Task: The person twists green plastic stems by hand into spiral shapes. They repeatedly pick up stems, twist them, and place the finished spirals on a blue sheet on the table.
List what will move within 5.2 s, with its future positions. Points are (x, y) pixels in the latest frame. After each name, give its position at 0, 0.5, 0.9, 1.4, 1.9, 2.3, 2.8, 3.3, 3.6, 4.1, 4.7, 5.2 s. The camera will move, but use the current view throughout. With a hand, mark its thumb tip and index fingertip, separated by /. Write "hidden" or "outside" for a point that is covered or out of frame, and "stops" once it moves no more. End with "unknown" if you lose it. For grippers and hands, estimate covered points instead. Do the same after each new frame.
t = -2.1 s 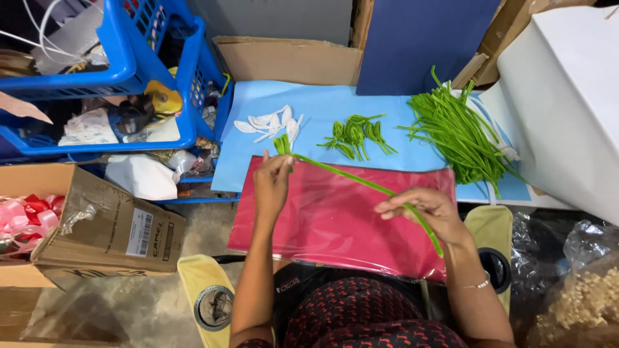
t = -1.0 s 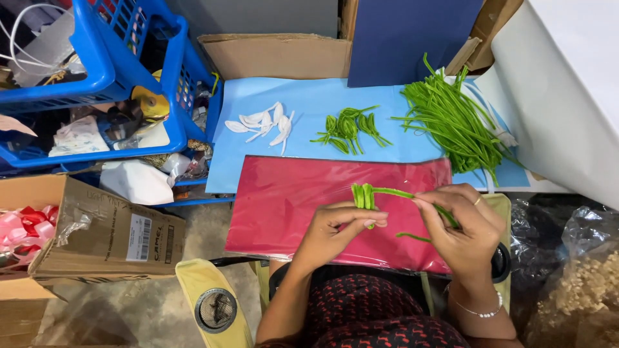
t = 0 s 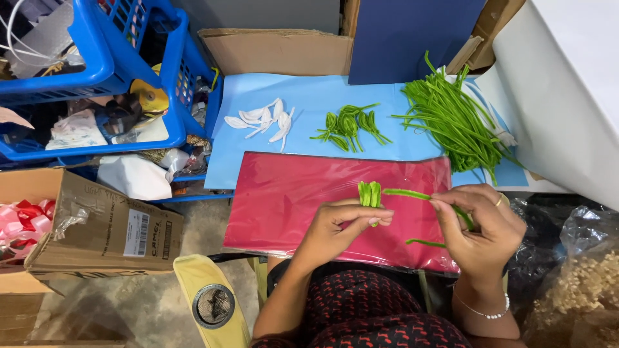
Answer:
folded green pipe-cleaner bundle: (369, 195) (376, 199) (382, 201) (378, 212) (372, 210) (357, 184) (357, 183) (293, 162) (335, 156) (344, 168) (334, 164) (324, 163)
long green pipe-cleaner stem: (458, 210) (462, 210) (447, 211) (414, 244) (382, 199) (387, 187) (375, 174) (470, 159) (363, 200) (366, 176) (354, 182) (346, 187)
left hand: (377, 220)/(390, 211) (377, 223)/(393, 217) (378, 221)/(398, 215) (372, 228)/(389, 231) (365, 231)/(381, 230) (361, 207)/(373, 200) (357, 204)/(373, 198) (306, 178)/(309, 164) (347, 168)/(354, 160) (359, 185)/(367, 181) (351, 182)/(355, 173) (343, 181)/(343, 171)
right hand: (434, 193)/(439, 198) (431, 195)/(431, 197) (415, 193)/(416, 194) (372, 208)/(370, 200) (437, 146)/(428, 153) (372, 189)/(373, 162) (388, 167)/(377, 170) (478, 154)/(462, 152) (373, 204)/(358, 208) (366, 194)/(367, 214) (357, 201)/(360, 215) (354, 206)/(357, 217)

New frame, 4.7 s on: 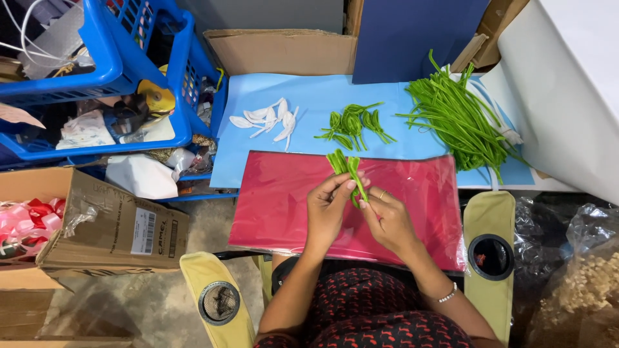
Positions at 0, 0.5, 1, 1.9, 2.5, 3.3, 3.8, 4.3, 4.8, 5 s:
folded green pipe-cleaner bundle: (338, 163) (328, 162) (308, 147) (342, 139) (337, 142) (335, 148) (308, 147) (361, 169) (347, 166) (360, 175)
long green pipe-cleaner stem: (358, 182) (350, 186) (338, 184) (348, 189) (357, 184) (377, 200) (377, 194) (407, 204) (401, 190) (412, 180)
left hand: (355, 181)/(359, 172) (347, 181)/(347, 170) (315, 162)/(320, 159) (342, 160)/(350, 161) (354, 160)/(357, 156) (352, 160)/(356, 155) (320, 159)/(327, 156) (386, 186)/(386, 179) (371, 183)/(374, 176) (377, 197)/(382, 189)
right hand: (361, 201)/(364, 215) (358, 206)/(361, 216) (362, 203)/(356, 206) (353, 219)/(351, 214) (362, 207)/(364, 215) (413, 164)/(404, 166) (461, 171)/(448, 150) (379, 196)/(386, 186) (398, 193)/(403, 186) (419, 186)/(421, 183)

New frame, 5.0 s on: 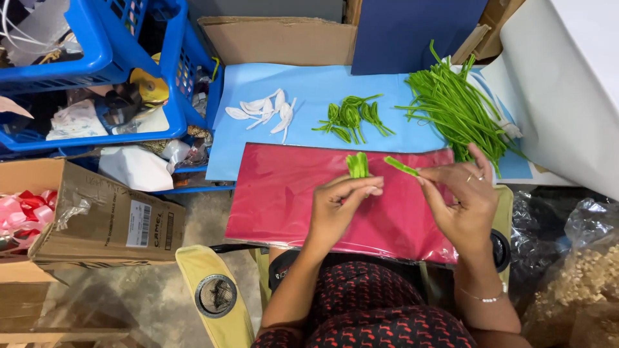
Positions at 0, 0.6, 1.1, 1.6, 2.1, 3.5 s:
folded green pipe-cleaner bundle: (358, 166) (375, 180) (383, 186) (390, 192) (396, 199) (368, 189)
long green pipe-cleaner stem: (410, 171) (421, 179) (419, 183) (450, 169) (415, 196) (387, 174)
left hand: (375, 189)/(380, 180) (383, 204)/(393, 198) (391, 210)/(400, 205) (392, 216)/(406, 209) (395, 223)/(409, 221) (369, 209)/(378, 208)
right hand: (417, 177)/(420, 174) (439, 179)/(433, 182) (435, 180)/(428, 181) (426, 185)/(421, 187) (409, 197)/(408, 199) (445, 81)/(415, 59)

